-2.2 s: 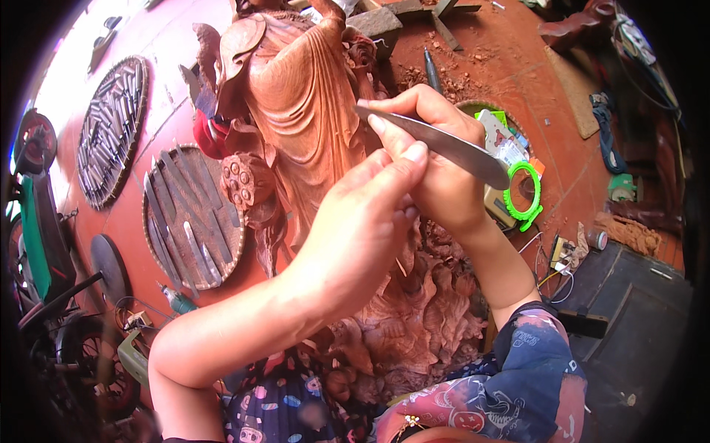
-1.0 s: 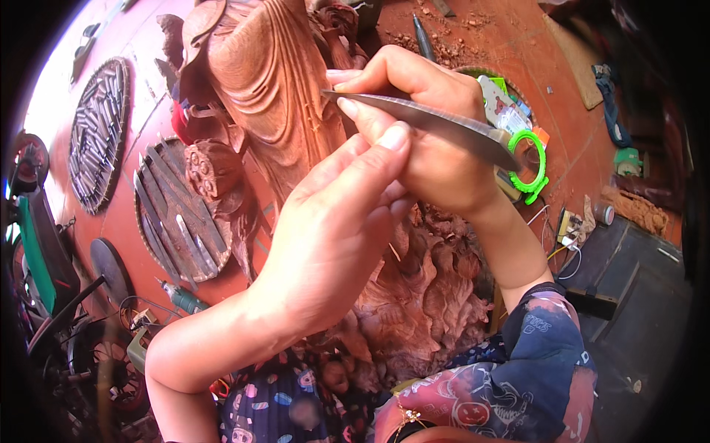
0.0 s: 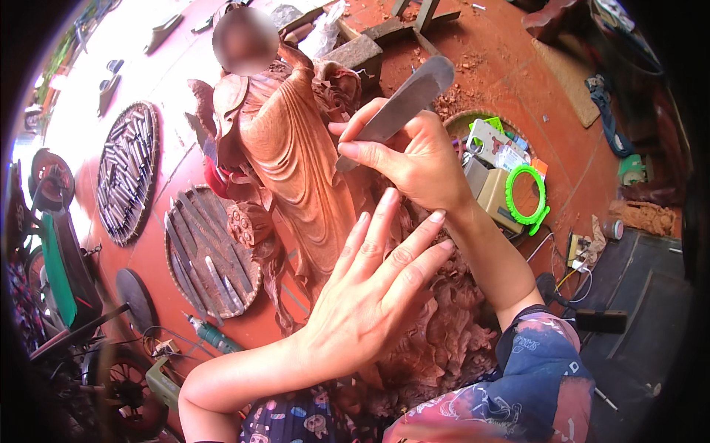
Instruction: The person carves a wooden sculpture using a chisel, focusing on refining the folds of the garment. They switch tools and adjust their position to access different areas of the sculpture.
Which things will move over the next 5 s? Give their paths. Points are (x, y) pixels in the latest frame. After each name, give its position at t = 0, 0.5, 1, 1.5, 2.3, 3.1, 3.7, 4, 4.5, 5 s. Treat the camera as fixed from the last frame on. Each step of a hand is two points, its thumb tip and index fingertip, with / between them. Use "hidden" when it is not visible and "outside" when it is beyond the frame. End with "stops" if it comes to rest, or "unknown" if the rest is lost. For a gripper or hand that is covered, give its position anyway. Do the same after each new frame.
wide flat steel chisel: (396, 113) (383, 104) (429, 134) (443, 173) (388, 116) (397, 137) (395, 145) (399, 165) (417, 154) (401, 178)
left hand: (411, 297)/(441, 243) (414, 297)/(444, 222) (378, 256)/(354, 244) (455, 306)/(459, 263) (370, 326)/(393, 298) (370, 321)/(394, 293) (369, 322)/(394, 293) (368, 330)/(398, 291) (368, 218)/(381, 192) (381, 182)/(412, 179)
right hand: (346, 147)/(347, 138) (337, 140)/(338, 137) (384, 170)/(377, 191) (363, 156)/(356, 122) (327, 112)/(331, 110) (335, 128)/(337, 121) (337, 134)/(339, 128) (344, 140)/(344, 139) (364, 146)/(362, 141) (348, 161)/(349, 152)

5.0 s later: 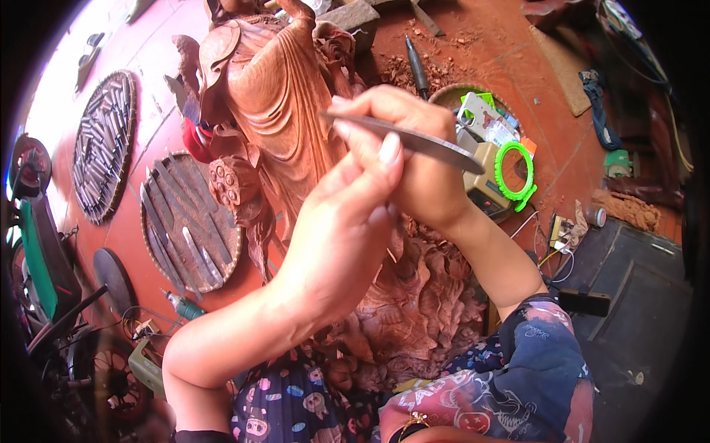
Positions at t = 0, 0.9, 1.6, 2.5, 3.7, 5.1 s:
wide flat steel chisel: (405, 136) (410, 123) (406, 143) (411, 148) (414, 144) (413, 130)
left hand: (387, 137)/(417, 138) (384, 129)/(409, 132) (384, 137)/(409, 141) (383, 154)/(414, 148) (382, 163)/(412, 146) (380, 139)/(407, 126)

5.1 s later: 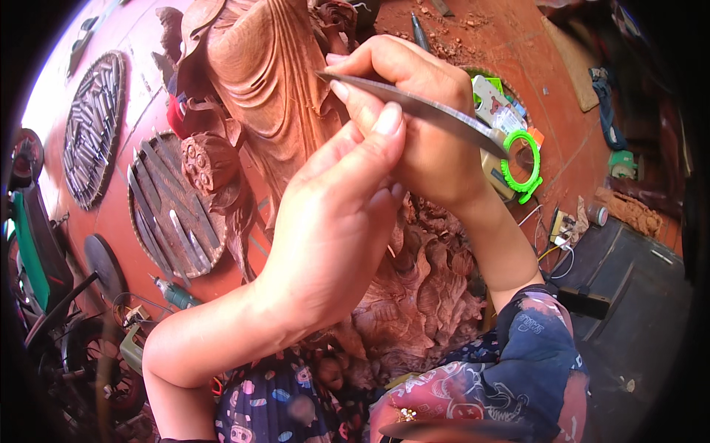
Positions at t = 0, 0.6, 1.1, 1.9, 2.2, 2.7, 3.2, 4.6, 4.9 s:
wide flat steel chisel: (419, 106) (422, 101) (460, 148) (136, 207) (168, 225) hidden hidden hidden hidden
long narrow steel chisel: hidden hidden hidden hidden hidden hidden (169, 283) (453, 26) (452, 28)
left hand: (381, 114)/(413, 101) (373, 122)/(405, 117) (436, 221)/(423, 214) (149, 230)/(153, 229) (179, 241)/(179, 245) (190, 257)/(177, 258) (189, 283)/(181, 267) (396, 4)/(430, 19) (386, 8)/(420, 18)
right hand: (341, 84)/(346, 74) (339, 97)/(352, 88) (385, 164)/(382, 146) (318, 215)/(320, 205) (330, 191)/(332, 183) (315, 199)/(319, 192) (290, 325)/(228, 209) (337, 8)/outside outside

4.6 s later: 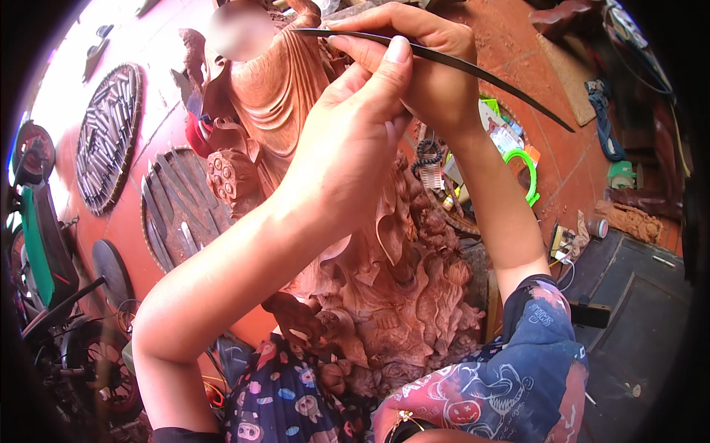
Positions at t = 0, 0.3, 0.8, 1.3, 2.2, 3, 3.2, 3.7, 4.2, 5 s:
long narrow steel chisel: (442, 59) (440, 61) (449, 73) (446, 72) (458, 64) (454, 76) (431, 101) (478, 147) (434, 126) (434, 158)
left hand: (393, 43)/(423, 53) (384, 46)/(414, 52) (391, 63)/(413, 64) (390, 59)/(420, 69) (376, 57)/(408, 55) (368, 73)/(409, 77) (370, 101)/(410, 101) (376, 201)/(383, 144) (348, 159)/(340, 68) (367, 193)/(335, 96)
right hand: (344, 45)/(335, 28) (343, 37)/(334, 20) (352, 57)/(346, 44) (351, 51)/(345, 42) (345, 49)/(343, 38) (330, 55)/(333, 38) (347, 87)/(343, 70) (390, 132)/(397, 95) (358, 77)/(376, 85) (361, 99)/(382, 109)

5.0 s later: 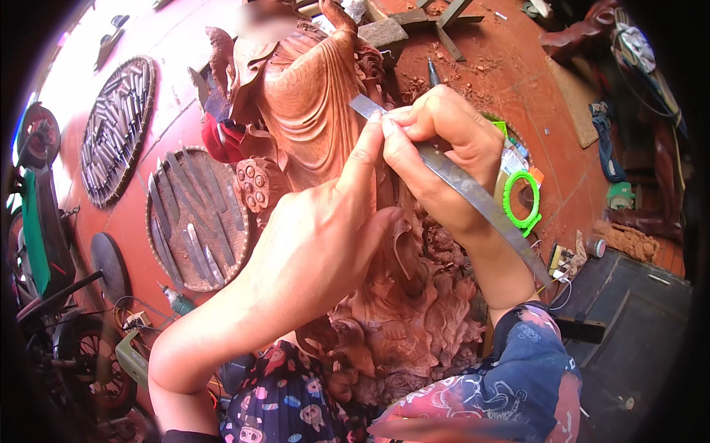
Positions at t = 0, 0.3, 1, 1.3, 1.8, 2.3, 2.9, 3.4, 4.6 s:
long narrow steel chisel: (457, 179) (461, 188) (470, 148) (466, 168) (470, 191) (497, 159) (462, 170) (463, 181) (117, 227)
left hand: (391, 209)/(368, 112) (392, 220)/(375, 123) (389, 206)/(379, 101) (386, 212)/(378, 111) (386, 234)/(376, 132) (430, 188)/(436, 159) (429, 161)/(449, 162) (446, 186)/(456, 178) (136, 254)/(139, 254)
right hand: (392, 118)/(413, 130) (392, 129)/(415, 140) (391, 104)/(416, 123) (391, 118)/(416, 133) (397, 135)/(421, 147) (414, 118)/(413, 97) (390, 141)/(388, 123) (402, 148)/(398, 125) (362, 270)/(365, 251)

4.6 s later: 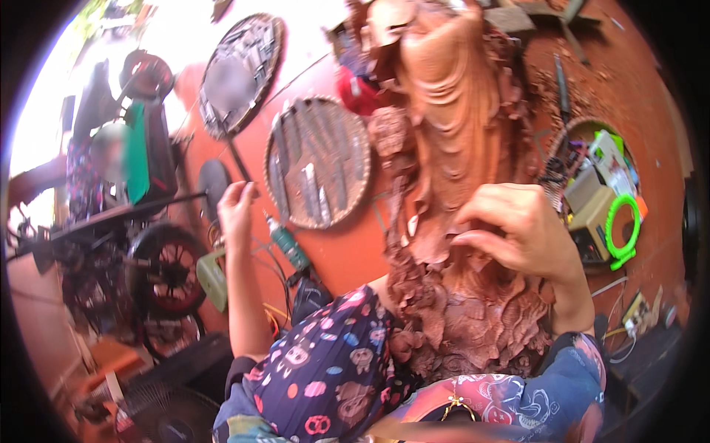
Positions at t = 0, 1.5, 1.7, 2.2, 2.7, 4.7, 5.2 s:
curved-tip steel carving blade: hidden hidden (292, 148) (430, 225) (419, 179) hidden hidden
left hand: (251, 185)/(254, 185) (325, 157)/(324, 157) (295, 189)/(291, 188) (406, 191)/(432, 163) (420, 155)/(433, 128) (335, 152)/(335, 147) outside
right hand: (464, 240)/(471, 224) (467, 225)/(464, 212) (423, 245)/(406, 212) (426, 237)/(456, 239) (387, 250)/(398, 233) (586, 405)/(598, 384) (601, 395)/(614, 373)

